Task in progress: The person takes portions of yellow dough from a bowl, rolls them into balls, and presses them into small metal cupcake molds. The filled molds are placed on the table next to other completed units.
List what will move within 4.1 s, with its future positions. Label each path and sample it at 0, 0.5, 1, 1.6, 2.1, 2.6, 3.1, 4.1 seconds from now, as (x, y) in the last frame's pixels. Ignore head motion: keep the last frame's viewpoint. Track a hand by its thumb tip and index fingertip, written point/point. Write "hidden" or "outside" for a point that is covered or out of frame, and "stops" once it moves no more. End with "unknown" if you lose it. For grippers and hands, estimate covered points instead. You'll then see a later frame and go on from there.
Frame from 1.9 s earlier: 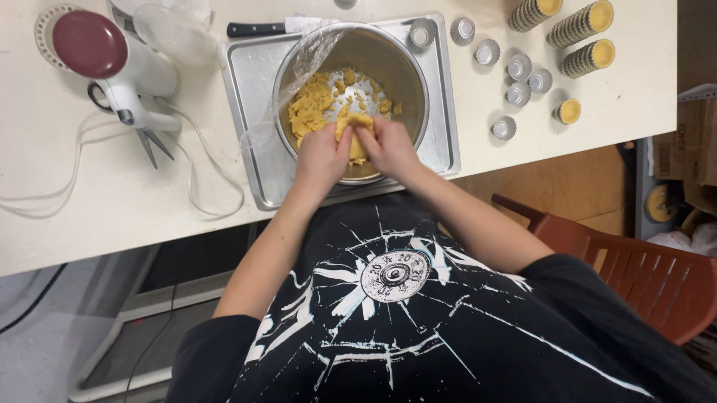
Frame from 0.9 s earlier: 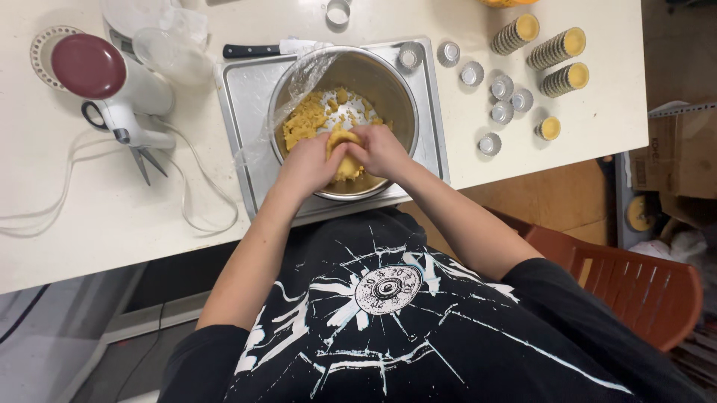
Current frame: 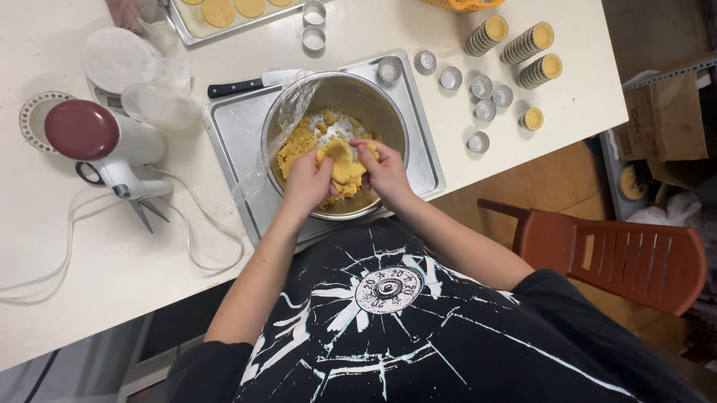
small fluted metal mold with yellow dough: (341, 159) (331, 154) (321, 147) (323, 150) (333, 157) stops
left hand: (332, 157)/(337, 158) (332, 162)/(327, 147) (319, 146)/(320, 143) (318, 152)/(315, 144) (330, 159)/(330, 149) (321, 154)/(319, 143) (323, 159)/(320, 152) (321, 158)/(319, 149)
right hand: (361, 149)/(351, 147) (337, 161)/(341, 161) (336, 153)/(341, 157) (338, 157)/(346, 158) (336, 158)/(343, 148) (333, 151)/(331, 145) (330, 156)/(330, 159) (334, 153)/(329, 157)

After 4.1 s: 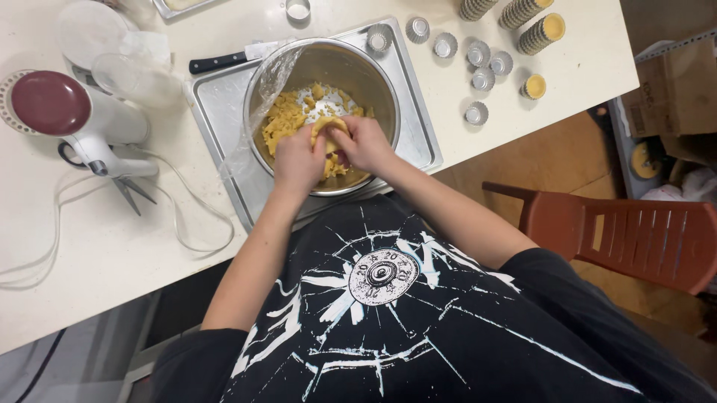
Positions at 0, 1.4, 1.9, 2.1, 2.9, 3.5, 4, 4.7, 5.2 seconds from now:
small fluted metal mold with yellow dough: (329, 131) (342, 138) (340, 133) (345, 132) (339, 135) (339, 140) (333, 126) (333, 133) (323, 128)
left hand: (321, 134)/(319, 125) (336, 143)/(332, 132) (328, 137)/(327, 125) (334, 139)/(331, 131) (330, 141)/(327, 126) (335, 147)/(331, 128) (324, 133)/(320, 123) (332, 142)/(329, 128) (313, 126)/(311, 118)
right hand: (334, 129)/(329, 133) (346, 132)/(337, 125) (342, 125)/(338, 132) (342, 133)/(336, 132) (346, 129)/(340, 131) (336, 143)/(330, 138) (339, 126)/(333, 118) (343, 128)/(329, 114) (344, 126)/(340, 119)

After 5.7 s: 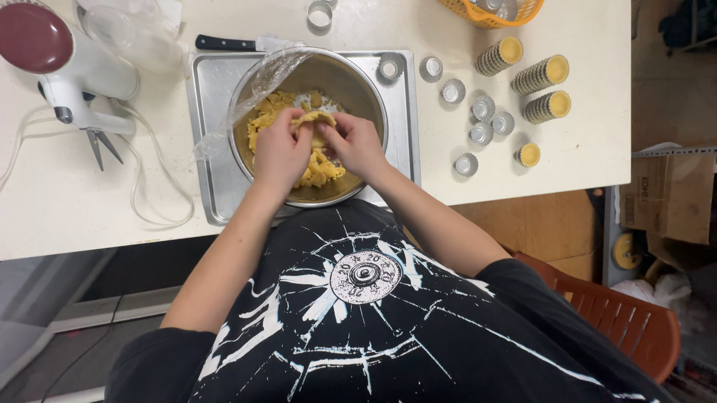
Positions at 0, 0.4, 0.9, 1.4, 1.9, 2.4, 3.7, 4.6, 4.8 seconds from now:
small fluted metal mold with yellow dough: (314, 123) (319, 120) (315, 146) (291, 115) (283, 117) (269, 108) (275, 118) (277, 109) (275, 112)
left hand: (310, 124)/(305, 119) (292, 117)/(300, 119) (301, 113)/(305, 128) (283, 110)/(284, 99) (278, 113)/(281, 107) (262, 105)/(270, 100) (267, 117)/(268, 103) stops
right hand: (321, 128)/(317, 126) (326, 122)/(320, 131) (318, 142)/(308, 151) (319, 116)/(313, 108) (307, 101)/(295, 107) (284, 118)/(289, 131) (277, 115)/(284, 125) (279, 103)/(275, 101) (278, 111)/(273, 110)

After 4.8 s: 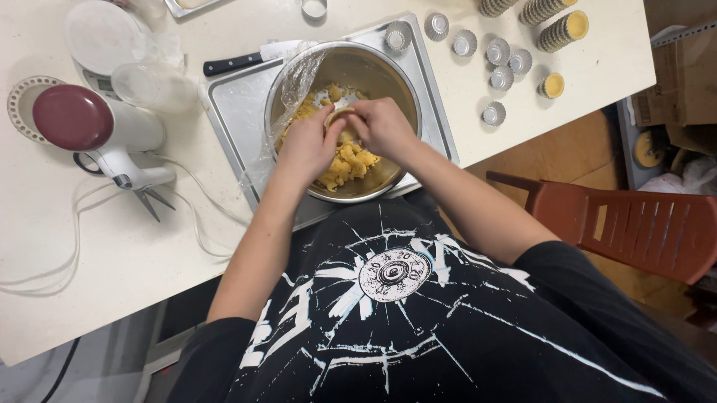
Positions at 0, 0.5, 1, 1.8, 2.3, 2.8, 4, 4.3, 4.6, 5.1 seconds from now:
small fluted metal mold with yellow dough: (344, 120) (344, 116) (344, 113) (339, 120) (338, 122) (341, 123) (353, 134) (356, 129) (352, 132) (356, 125)
left hand: (341, 122)/(334, 110) (337, 119)/(337, 105) (330, 113)/(332, 98) (328, 123)/(329, 105) (340, 121)/(329, 102) (320, 111)/(326, 110) (337, 110)/(342, 132) (331, 109)/(334, 115) (334, 110)/(334, 132) (345, 120)/(334, 136)
right hand: (347, 118)/(341, 118) (345, 112)/(337, 109) (348, 107)/(341, 103) (347, 116)/(341, 120) (342, 123)/(339, 128) (344, 117)/(334, 123) (353, 128)/(345, 126) (356, 129)/(353, 111) (352, 126)/(346, 125) (355, 121)/(351, 116)

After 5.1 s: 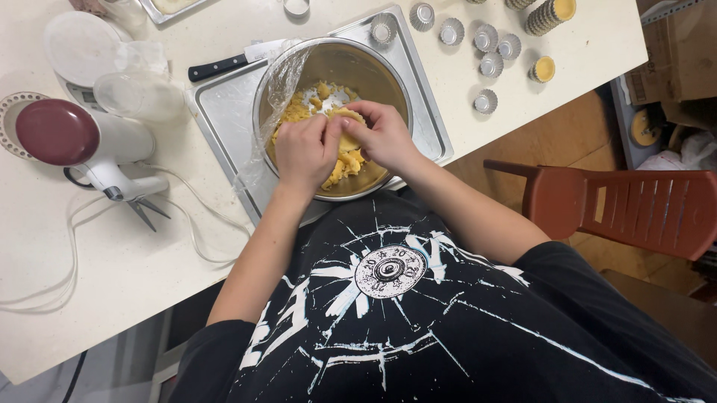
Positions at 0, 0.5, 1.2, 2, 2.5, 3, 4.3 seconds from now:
small fluted metal mold with yellow dough: (346, 125) (351, 126) (353, 127) (348, 124) (345, 132) (342, 140) (351, 142)
left hand: (334, 122)/(324, 139) (321, 111)/(328, 112) (334, 112)/(336, 117) (341, 121)/(340, 100) (347, 127)/(346, 105) (331, 119)/(344, 99) (334, 129)/(327, 111)
right hand: (345, 122)/(340, 117) (347, 127)/(341, 111) (353, 124)/(350, 109) (347, 120)/(344, 118) (346, 129)/(341, 122) (342, 138)/(337, 123) (353, 139)/(343, 131)

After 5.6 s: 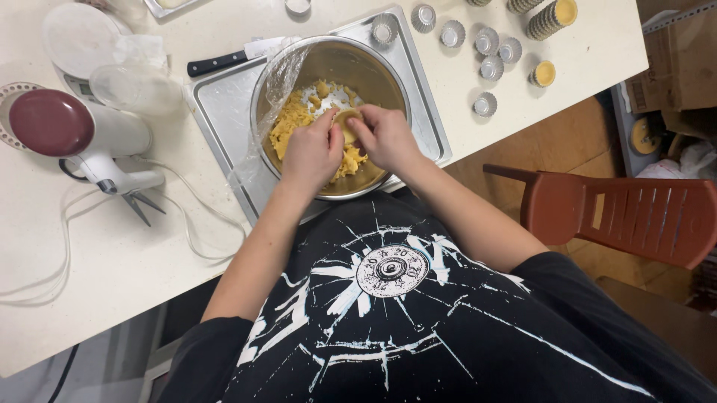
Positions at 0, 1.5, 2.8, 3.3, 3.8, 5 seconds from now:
left hand: (336, 124)/(338, 108) (335, 125)/(331, 110) (330, 122)/(330, 104) (335, 123)/(328, 107) (325, 112)/(341, 135) (339, 123)/(329, 136)
right hand: (352, 119)/(352, 122) (340, 121)/(336, 122) (345, 116)/(338, 113) (341, 124)/(338, 124) stops

